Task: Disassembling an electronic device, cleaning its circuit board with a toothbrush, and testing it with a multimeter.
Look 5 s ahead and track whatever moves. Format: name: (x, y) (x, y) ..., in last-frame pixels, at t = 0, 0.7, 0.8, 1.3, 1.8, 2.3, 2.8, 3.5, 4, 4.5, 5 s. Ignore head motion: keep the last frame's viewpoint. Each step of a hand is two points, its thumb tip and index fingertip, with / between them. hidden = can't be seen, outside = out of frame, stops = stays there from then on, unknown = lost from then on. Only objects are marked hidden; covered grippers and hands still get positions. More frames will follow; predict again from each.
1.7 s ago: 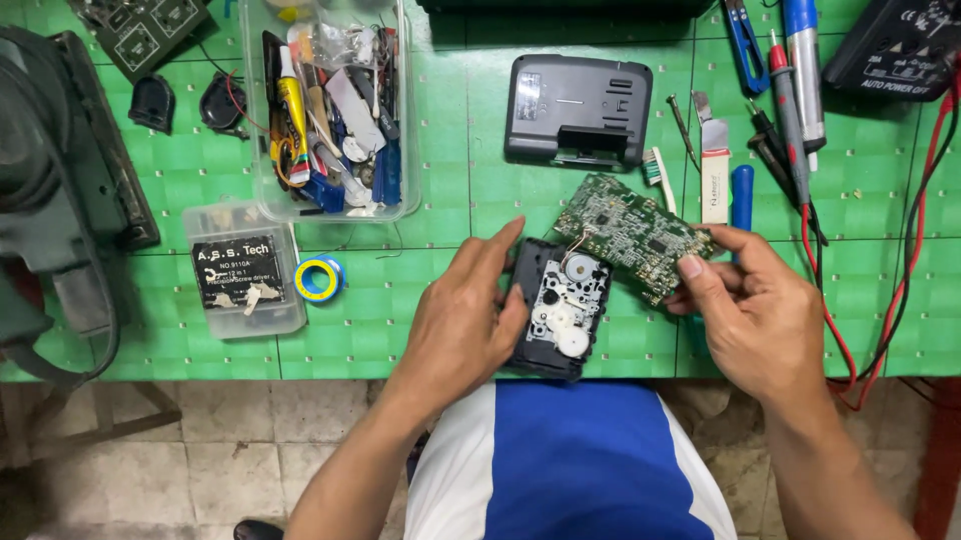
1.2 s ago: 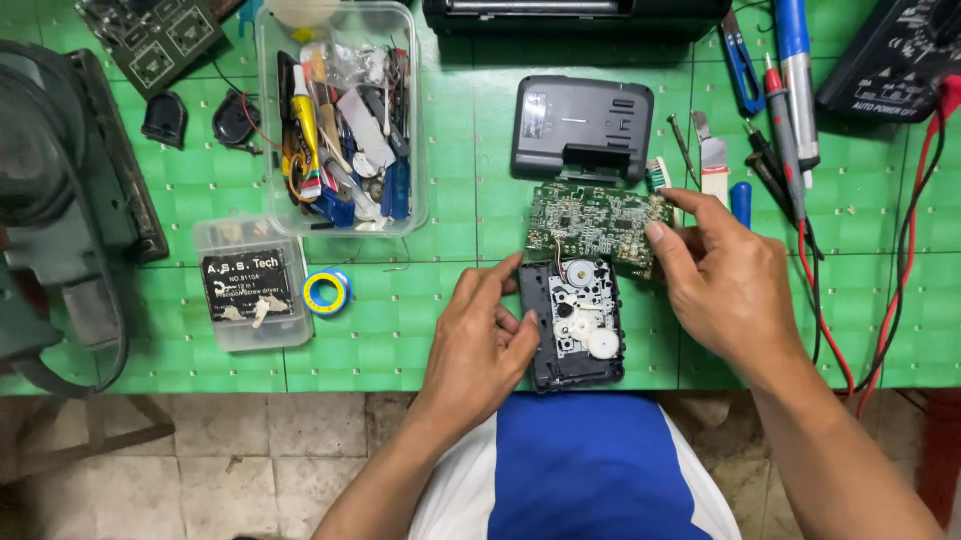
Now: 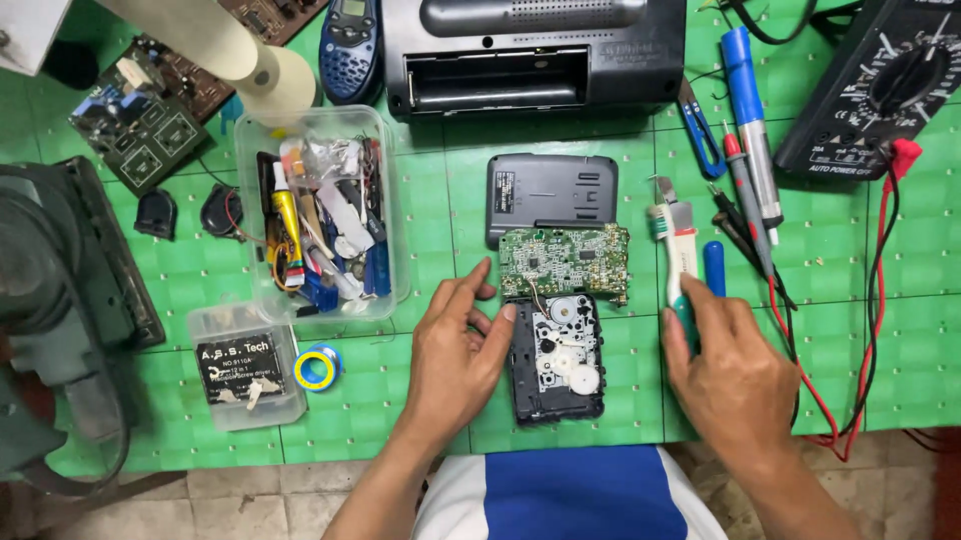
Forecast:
white and teal toothbrush: (677, 288) (705, 291) stops
red and grey multimeter probe: (748, 202) (748, 202) (748, 202) (748, 202) (748, 202) (748, 202) (748, 202) (750, 205) (813, 199) (837, 216) (834, 289)
black multimeter probe: (737, 225) (737, 225) (737, 225) (737, 225) (737, 225) (737, 225) (737, 225) (737, 225) (763, 245) (729, 288) (723, 311)
left hand: (511, 311)/(491, 260) (462, 344)/(444, 301) (459, 366)/(444, 329) (463, 354)/(456, 325) (463, 352)/(460, 330) (467, 352)/(468, 335) (468, 353)/(468, 336) (467, 354)/(471, 340) (465, 352)/(468, 338) (694, 421)/(695, 387) (729, 357)/(749, 336)
right hand: (671, 310)/(685, 276) (682, 333)/(700, 309) (676, 368)/(689, 345) (915, 242)/(910, 228) (926, 85)/(930, 105) (896, 61)/(893, 108) (902, 62)/(899, 124) (766, 269)/(781, 259) (833, 278)/(834, 275) (856, 295)/(831, 301) (851, 385)/(819, 373)

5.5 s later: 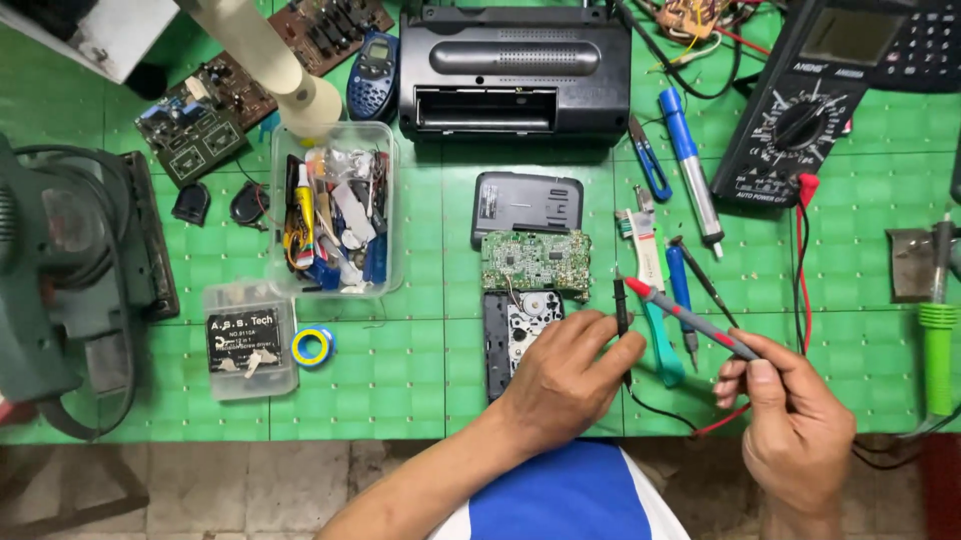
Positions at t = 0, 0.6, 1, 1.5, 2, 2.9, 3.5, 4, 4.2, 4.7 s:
red and grey multimeter probe: (691, 318) (695, 327) (679, 330) (677, 334) (660, 356) (647, 376) (649, 379) (650, 383) (633, 360) (655, 362)
black multimeter probe: (622, 320) (623, 335) (621, 343) (594, 352) (595, 346) (587, 348) (592, 349) (593, 348) (594, 343) hidden
left hand: (618, 343)/(633, 341) (612, 364)/(634, 360) (609, 386)/(642, 370) (622, 372)/(613, 336) (623, 361)/(639, 324) (619, 356)/(637, 350) (623, 359)/(640, 351) (621, 353)/(643, 350) (625, 348)/(644, 348) (622, 348)/(643, 310)
right hand: (758, 364)/(745, 335) (766, 358)/(753, 335) (762, 366)/(741, 341) (765, 371)/(743, 347) (743, 383)/(719, 360) (788, 134)/(808, 136) (789, 141)/(804, 139) (743, 253)/(742, 260) (668, 374)/(660, 353) (679, 373)/(663, 355)

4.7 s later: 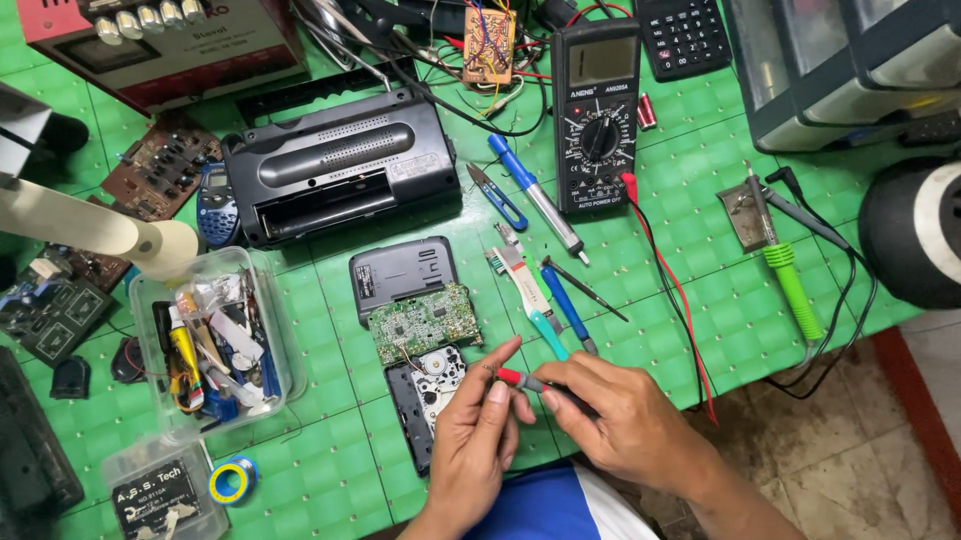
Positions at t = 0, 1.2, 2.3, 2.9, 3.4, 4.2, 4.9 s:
red and grey multimeter probe: (538, 387) (623, 405) (547, 395) (508, 342) (504, 367) (503, 356) (505, 373)
black multimeter probe: hidden hidden (329, 460) (374, 427) (363, 428) (370, 431) (365, 440)
left hand: (502, 386)/(517, 341) (407, 497)/(421, 492) (360, 425)/(350, 399) (405, 397)/(390, 388) (388, 402)/(380, 393) (399, 403)/(393, 395) (392, 406)/(385, 397)
right hand: (548, 396)/(535, 381) (629, 432)/(612, 396) (523, 389)/(526, 350) (470, 339)/(472, 326) (466, 355)/(470, 341) (466, 343)/(469, 329) (475, 359)/(483, 342)

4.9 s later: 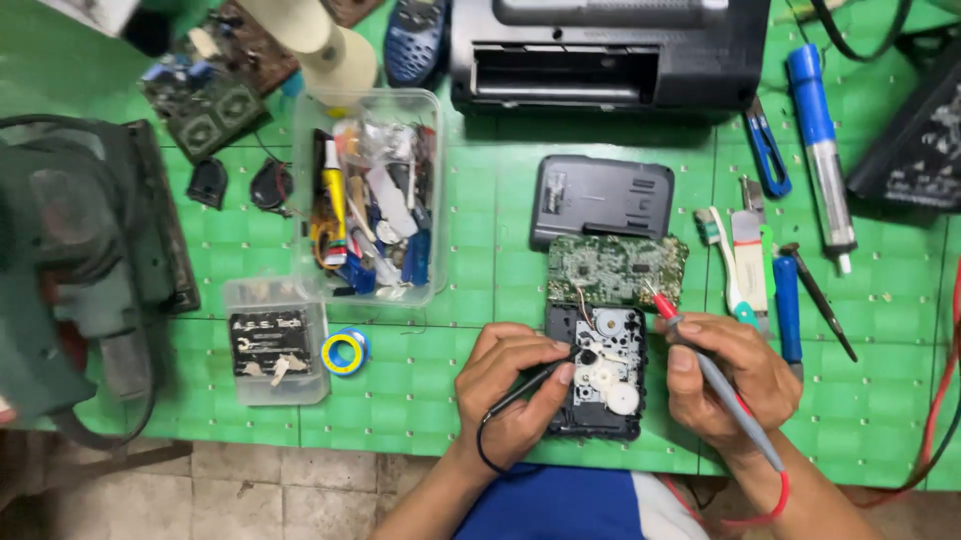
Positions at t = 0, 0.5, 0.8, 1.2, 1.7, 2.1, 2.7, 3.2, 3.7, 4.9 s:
red and grey multimeter probe: (716, 380) (744, 360) (736, 360) (732, 355) (727, 353) (723, 352) (691, 334) stops
black multimeter probe: (526, 388) (534, 388) (541, 384) stops
left hand: (569, 363)/(563, 351) (578, 364)/(574, 354) (589, 361)/(584, 351) stops
right hand: (680, 346)/(692, 328) (693, 326)/(692, 313) (684, 327)/(679, 317) (678, 326)/(676, 312) (673, 325)/(671, 311) (671, 324)/(671, 309) (640, 313)/(640, 296) stops

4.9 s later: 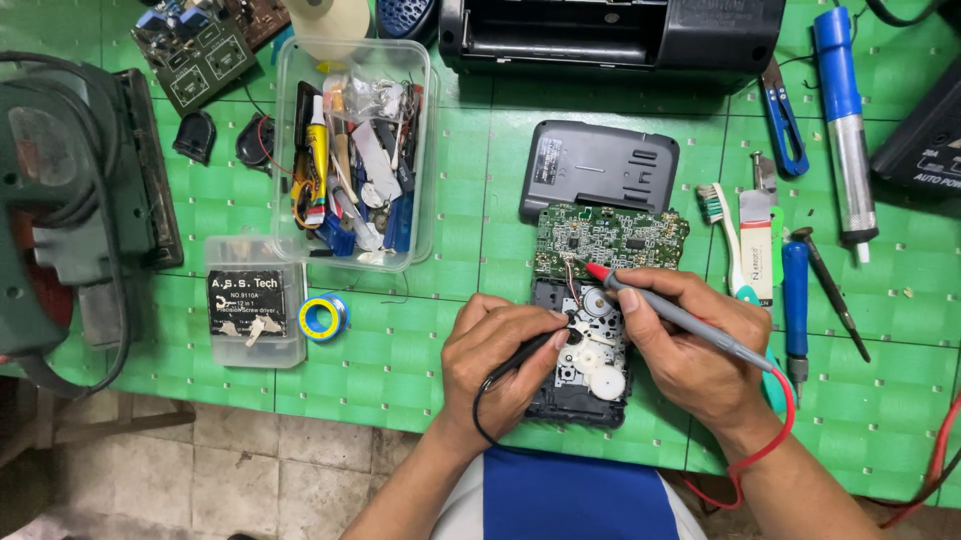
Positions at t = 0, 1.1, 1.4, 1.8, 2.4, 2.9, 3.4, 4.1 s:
red and grey multimeter probe: (679, 315) (681, 319) (721, 351) (704, 356) (706, 353) (693, 362) (692, 363) (686, 370)
right hand: (627, 290)/(626, 274) (630, 293)/(629, 277) (660, 318)/(652, 312) (643, 324)/(641, 326) (645, 323)/(638, 323) (642, 338)/(630, 325) (642, 339)/(626, 328) (630, 345)/(624, 333)

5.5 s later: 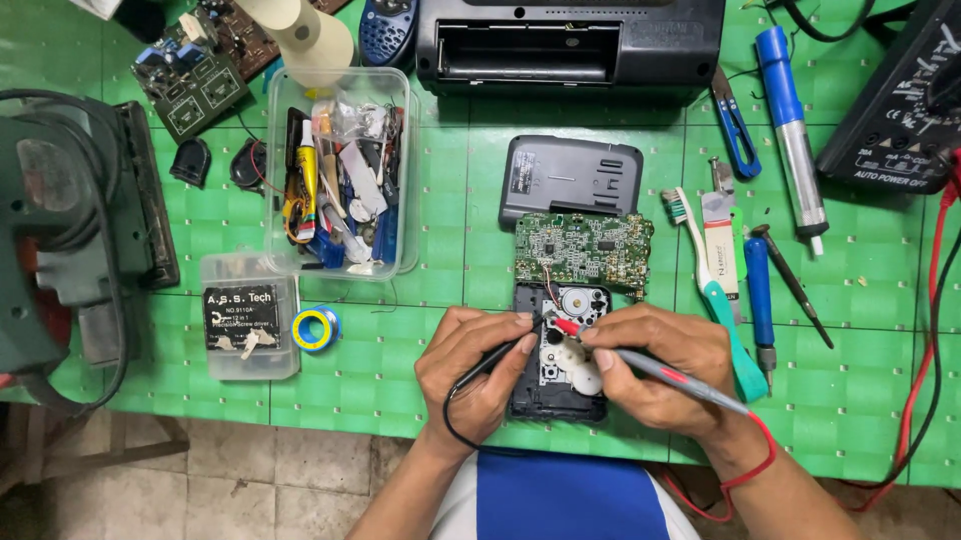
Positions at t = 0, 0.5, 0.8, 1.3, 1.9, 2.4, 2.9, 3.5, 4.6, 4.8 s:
red and grey multimeter probe: (652, 366) (656, 362) (650, 369) (674, 337) (677, 327) (685, 324) (684, 329) (679, 336) (644, 399) (661, 388)
black multimeter probe: (485, 366) (472, 361) (467, 363) (491, 390) (559, 356) (566, 351) (563, 355) (556, 369) (495, 350) (489, 349)
left hand: (530, 337)/(528, 328) (520, 335)/(517, 328) (516, 341)/(511, 326) (537, 355)/(535, 339) (513, 352)/(514, 330) (502, 390)/(505, 405) (505, 390)/(503, 404) (541, 379)/(520, 311) (522, 340)/(528, 313) (518, 338)/(519, 311)
right hand: (597, 347)/(589, 340) (606, 343)/(598, 333) (600, 351)/(591, 337) (627, 317)/(602, 291) (628, 315)/(618, 312) (640, 309)/(632, 308) (638, 314)/(631, 318) (629, 320)/(618, 320) (603, 373)/(575, 367) (622, 365)/(603, 328)

